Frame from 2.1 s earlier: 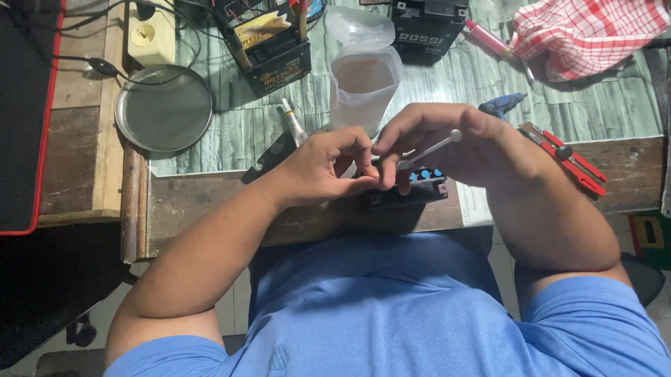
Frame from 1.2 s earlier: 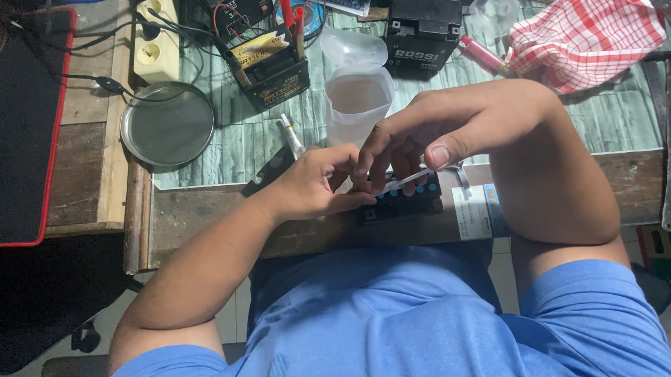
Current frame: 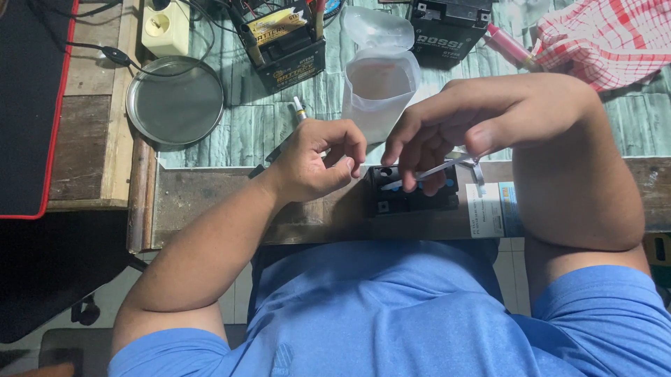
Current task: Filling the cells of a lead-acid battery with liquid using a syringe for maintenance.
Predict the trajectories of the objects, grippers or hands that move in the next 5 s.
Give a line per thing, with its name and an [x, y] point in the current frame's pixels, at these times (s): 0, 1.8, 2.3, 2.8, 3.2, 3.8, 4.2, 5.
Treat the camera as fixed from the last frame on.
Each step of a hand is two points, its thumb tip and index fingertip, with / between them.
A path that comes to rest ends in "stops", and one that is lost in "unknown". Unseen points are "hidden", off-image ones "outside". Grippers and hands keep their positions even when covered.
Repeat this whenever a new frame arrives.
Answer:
thin clear plastic syringe with white plunger: [419, 176] [444, 46] [452, 36] [519, 169] [429, 180] [402, 183] [374, 185] [371, 174]
left hand: [354, 163]/[360, 164] [346, 160]/[350, 160] [344, 161]/[348, 161] [344, 163]/[351, 166] [343, 162]/[350, 164] [348, 166]/[353, 165] [380, 198]/[371, 177] [380, 191]/[380, 174]
right hand: [475, 147]/[390, 165] [480, 15]/[483, 14] [558, 4]/outside [562, 186]/[525, 167] [458, 187]/[437, 181] [413, 194]/[392, 185] [385, 191]/[353, 178] [420, 198]/[398, 146]

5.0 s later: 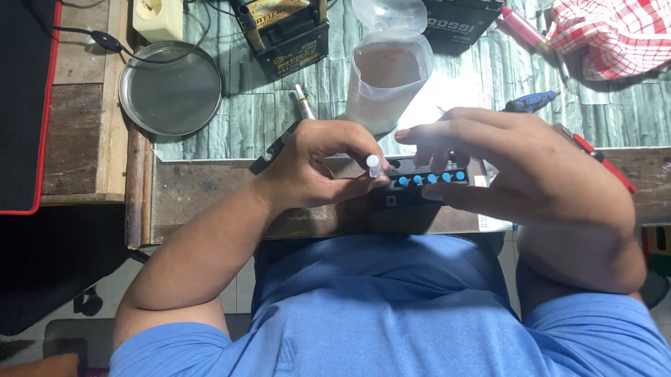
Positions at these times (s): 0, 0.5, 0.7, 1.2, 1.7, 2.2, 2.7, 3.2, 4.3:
thin clear plastic syringe with white plunger: [375, 170] [377, 176] [380, 173] [375, 169] [389, 164] [381, 170] stops
left hand: [385, 187]/[385, 169] [381, 184]/[385, 172] [382, 181]/[390, 170] [383, 179]/[388, 164] [388, 176]/[396, 166] [384, 181]/[392, 166] [385, 188]/[389, 165] [383, 178]/[383, 169] [371, 160]/[362, 143]
right hand: [426, 194]/[403, 139] [398, 182]/[390, 170] [398, 185]/[388, 165] [418, 167]/[398, 157] [421, 167]/[400, 156] [407, 174]/[390, 157] [390, 186]/[381, 175] [389, 185]/[384, 178] [384, 184]/[390, 177]

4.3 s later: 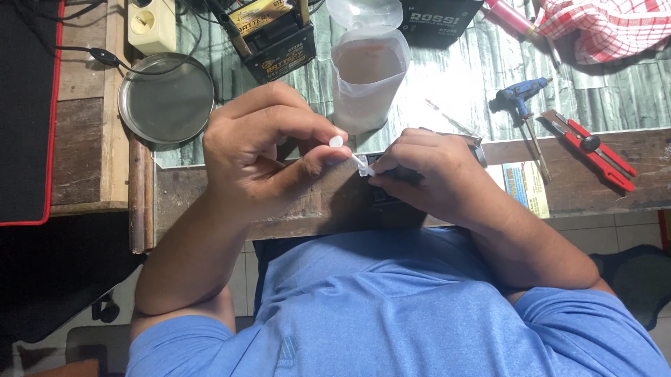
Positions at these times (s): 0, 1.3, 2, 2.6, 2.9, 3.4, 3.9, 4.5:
left hand: [344, 153]/[337, 138] [348, 158]/[341, 140] [350, 160]/[341, 141] [361, 186]/[338, 117] [371, 183]/[350, 117] [374, 186]/[348, 118] [371, 172]/[349, 130] [372, 168]/[350, 123]

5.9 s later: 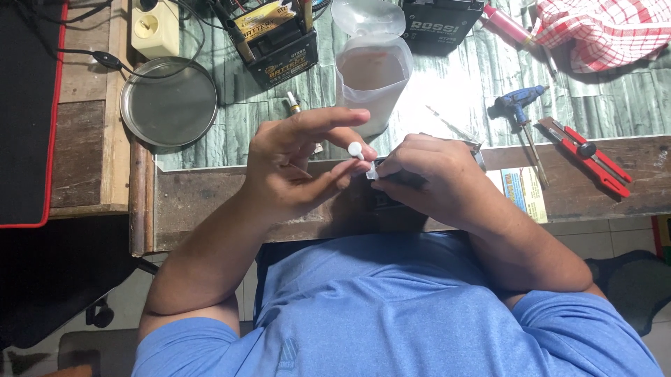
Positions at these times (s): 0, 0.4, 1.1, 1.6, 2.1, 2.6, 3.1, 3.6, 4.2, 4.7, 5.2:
thin clear plastic syringe with white plunger: [370, 170] [372, 173] [376, 165] [377, 162] [374, 160] [379, 161] [378, 162] [390, 158] [490, 89] [453, 44] [420, 3]
left hand: [365, 166]/[358, 114] [366, 168]/[361, 110] [360, 173]/[373, 118] [342, 153]/[351, 105] [326, 140]/[339, 101] [326, 140]/[338, 100] [324, 139]/[336, 99] [322, 138]/[334, 97] [317, 130]/[328, 89] [312, 112]/[317, 78] [309, 97]/[312, 71]
right hand: [376, 183]/[382, 178] [376, 184]/[382, 179] [376, 184]/[386, 177] [377, 188]/[384, 165] [377, 179]/[378, 120] [384, 174]/[392, 119] [383, 173]/[402, 120] [390, 171]/[428, 115] [462, 101]/[555, 36] unknown

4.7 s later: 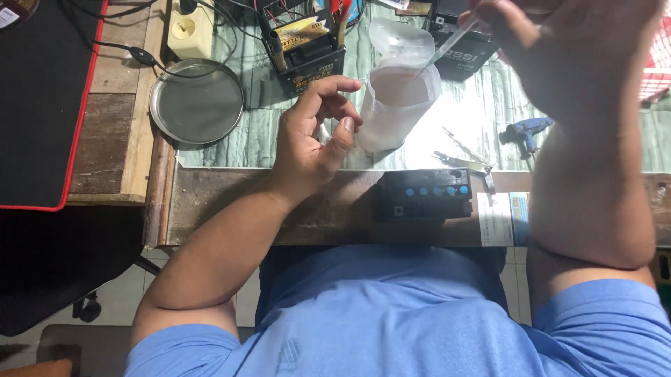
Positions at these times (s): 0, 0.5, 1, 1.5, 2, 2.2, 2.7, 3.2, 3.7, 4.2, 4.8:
thin clear plastic syringe with white plunger: [483, 72] [452, 34] [446, 41] [491, 49] [456, 167] [443, 173] [425, 197] [414, 202] [411, 201] [414, 203] [431, 210]
left hand: [350, 122]/[356, 92] [347, 108]/[350, 85] [352, 110]/[353, 87] [348, 122]/[354, 98] [373, 164]/[385, 163] [377, 166]/[388, 164] [378, 166]/[389, 167] [380, 166]/[390, 163] [401, 206]/[407, 187] [403, 203]/[404, 197] [403, 203]/[404, 199]

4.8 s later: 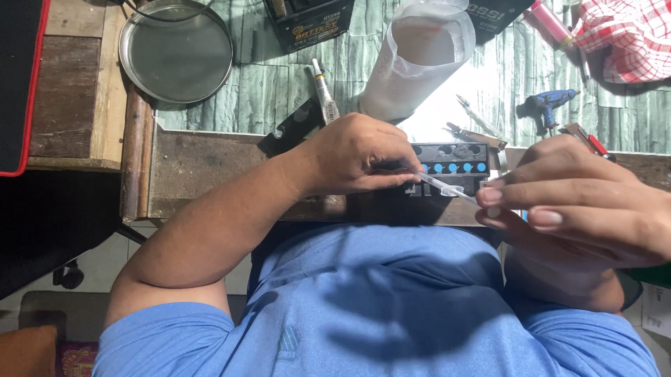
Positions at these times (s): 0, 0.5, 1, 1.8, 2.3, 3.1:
left hand: [416, 181]/[417, 177] [416, 180]/[417, 178] [414, 179]/[417, 176] [415, 179]/[419, 174] [414, 177]/[418, 175] [411, 181]/[424, 161]
right hand: [491, 219]/[528, 207] [504, 223]/[554, 243] [535, 245]/[565, 203] [439, 191]/[457, 162] [485, 199]/[484, 153] [443, 181]/[553, 184]

